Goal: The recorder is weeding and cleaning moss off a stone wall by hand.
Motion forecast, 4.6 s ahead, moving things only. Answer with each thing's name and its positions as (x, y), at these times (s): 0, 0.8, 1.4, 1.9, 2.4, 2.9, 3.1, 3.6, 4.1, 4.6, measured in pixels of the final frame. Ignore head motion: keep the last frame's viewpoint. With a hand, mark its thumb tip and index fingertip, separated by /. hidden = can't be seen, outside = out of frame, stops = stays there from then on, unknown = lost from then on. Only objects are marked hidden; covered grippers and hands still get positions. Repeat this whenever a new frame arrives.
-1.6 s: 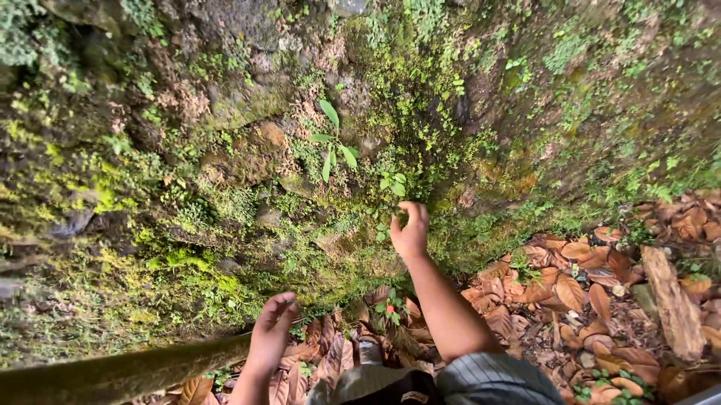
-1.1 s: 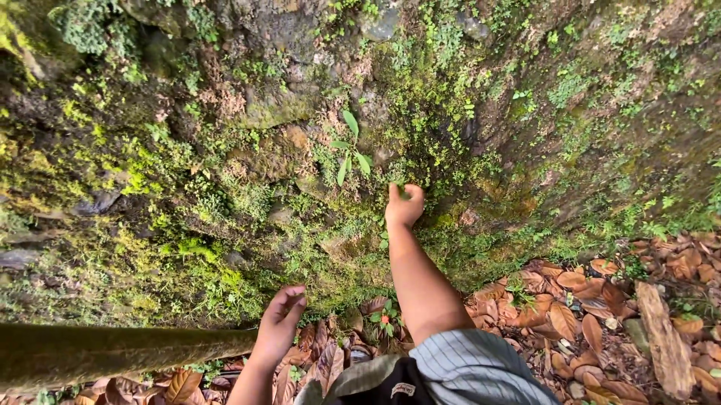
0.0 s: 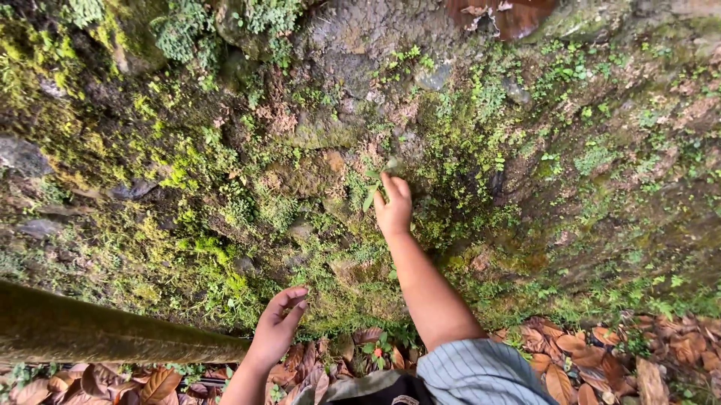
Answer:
weed with long green leaves: (380, 183) (397, 224) hidden hidden hidden hidden hidden hidden hidden hidden
left hand: (302, 305)/(305, 292) (302, 309)/(302, 298) (312, 319)/(314, 307) (312, 319)/(314, 307) (313, 317)/(315, 306) (301, 316)/(302, 306) (298, 321)/(300, 311) (298, 321)/(300, 312) (292, 335)/(291, 327) (278, 311)/(279, 303)
right hand: (374, 192)/(381, 173) (405, 217)/(400, 211) (393, 265)/(398, 287) (417, 263)/(415, 269) (421, 222)/(415, 231) (403, 247)/(389, 253) (405, 247)/(393, 247) (405, 257)/(404, 260) (339, 296)/(335, 296) (328, 270)/(321, 276)

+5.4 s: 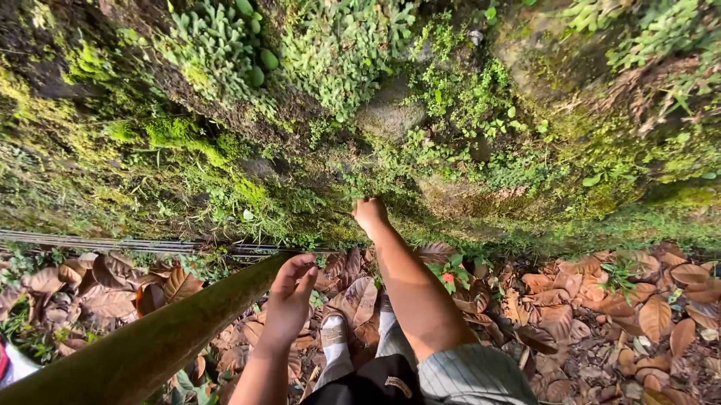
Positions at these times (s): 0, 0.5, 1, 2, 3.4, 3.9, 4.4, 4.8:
left hand: (313, 272)/(312, 258) (314, 276)/(313, 261) (307, 282)/(309, 270) (310, 285)/(312, 275) (310, 294)/(309, 284) (296, 296)/(297, 285) (292, 271)/(285, 254) (292, 281)/(286, 266)
right hand: (358, 198)/(355, 205) (397, 230)/(395, 244) (355, 181)/(343, 185) (411, 191)/(398, 193) (364, 219)/(364, 217) (304, 196)/(302, 200) (310, 207)/(304, 214) (300, 219)/(297, 206)

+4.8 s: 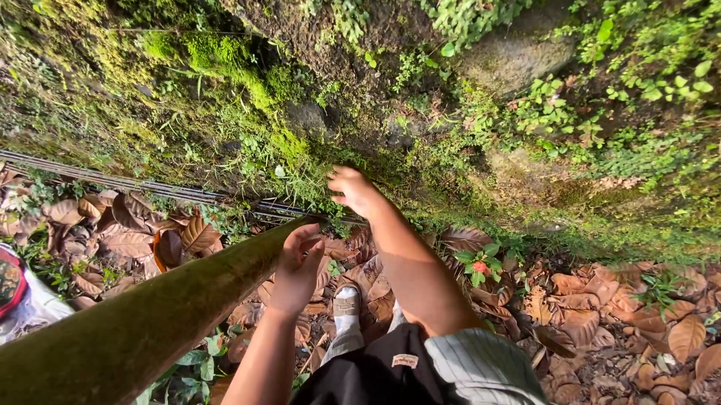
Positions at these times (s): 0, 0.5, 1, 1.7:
left hand: (320, 246)/(315, 229) (319, 242)/(317, 228) (320, 248)/(318, 235) (314, 258)/(313, 245)
right hand: (332, 181)/(330, 167) (346, 158)/(338, 166) (329, 184)/(327, 197) (298, 154)/(299, 164)

